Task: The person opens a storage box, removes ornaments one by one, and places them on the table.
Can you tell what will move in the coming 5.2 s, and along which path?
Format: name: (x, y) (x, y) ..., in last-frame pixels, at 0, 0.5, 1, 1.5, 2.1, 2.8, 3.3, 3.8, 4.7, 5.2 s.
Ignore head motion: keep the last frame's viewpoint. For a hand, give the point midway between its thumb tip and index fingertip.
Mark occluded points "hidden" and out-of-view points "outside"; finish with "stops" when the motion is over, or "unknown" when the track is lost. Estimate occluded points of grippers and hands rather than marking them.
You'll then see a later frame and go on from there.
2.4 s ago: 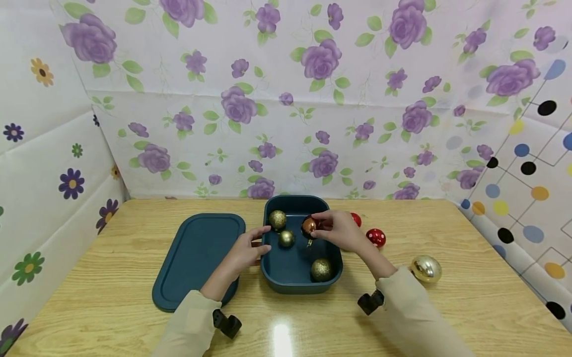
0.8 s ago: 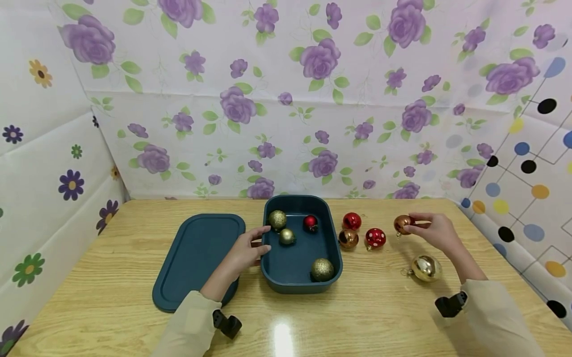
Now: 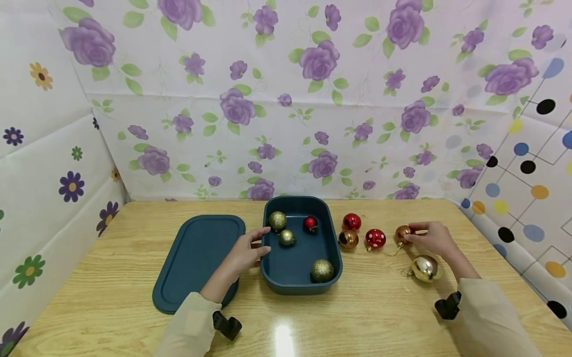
shiny copper ball ornament: (404, 235) (404, 236) (411, 241) (417, 252) stops
gold glitter ball ornament: (322, 271) (322, 271) (322, 271) (322, 271) (322, 271) (322, 271) (320, 271) (320, 270) (351, 239) (368, 253)
right hand: (400, 229) (401, 229) (401, 226) (388, 219) (346, 232) (313, 256) (312, 264) (313, 265) (347, 236) (363, 248)

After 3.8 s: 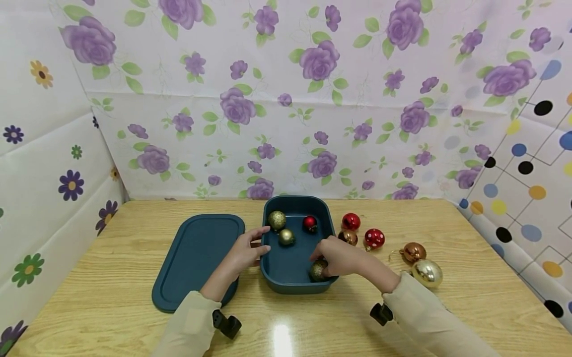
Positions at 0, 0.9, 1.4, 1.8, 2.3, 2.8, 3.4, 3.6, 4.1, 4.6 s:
gold glitter ball ornament: (319, 270) (350, 239) (367, 252) (364, 261) (365, 261) (361, 260) (350, 263) stops
right hand: (312, 264) (347, 235) (362, 248) (360, 253) (360, 253) (360, 254) (357, 250) (354, 246) (321, 237) (289, 234)

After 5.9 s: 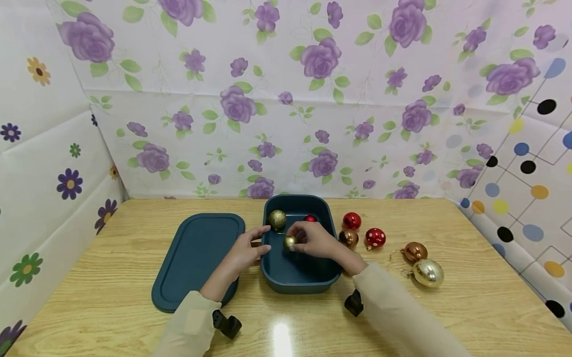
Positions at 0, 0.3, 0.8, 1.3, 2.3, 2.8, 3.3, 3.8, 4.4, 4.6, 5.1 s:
small matte gold ball ornament: (290, 242) (304, 237) (342, 222) (389, 218) (402, 236) stops
right hand: (286, 241) (300, 236) (338, 220) (384, 216) (396, 231) (396, 231) (396, 220) (369, 214) (320, 216) (310, 217) (300, 221)

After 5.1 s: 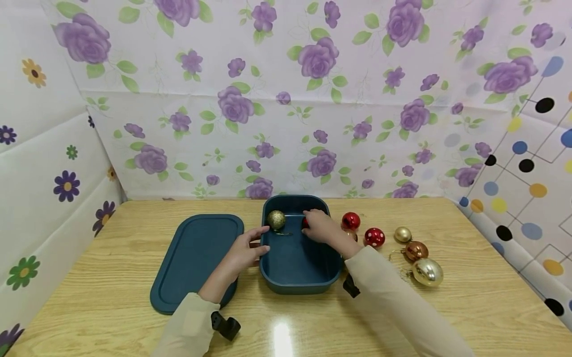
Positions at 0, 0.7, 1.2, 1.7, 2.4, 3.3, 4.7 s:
small matte red ball ornament: (307, 223) (305, 227) (304, 227) (313, 223) (357, 230) (371, 257) (370, 260)
right hand: (299, 222) (301, 227) (298, 226) (307, 221) (351, 230) (365, 254) (366, 247)

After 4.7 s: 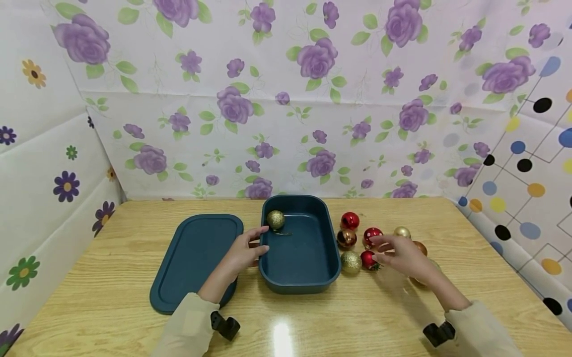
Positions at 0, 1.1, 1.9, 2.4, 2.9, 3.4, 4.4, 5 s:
gold glitter ball ornament: (275, 220) (275, 220) (275, 219) (275, 221) (278, 212) (317, 199) (414, 212) (426, 232)
right hand: (365, 246) (309, 223) (273, 214) (272, 215) (276, 209) (315, 196) (412, 208) (422, 226)

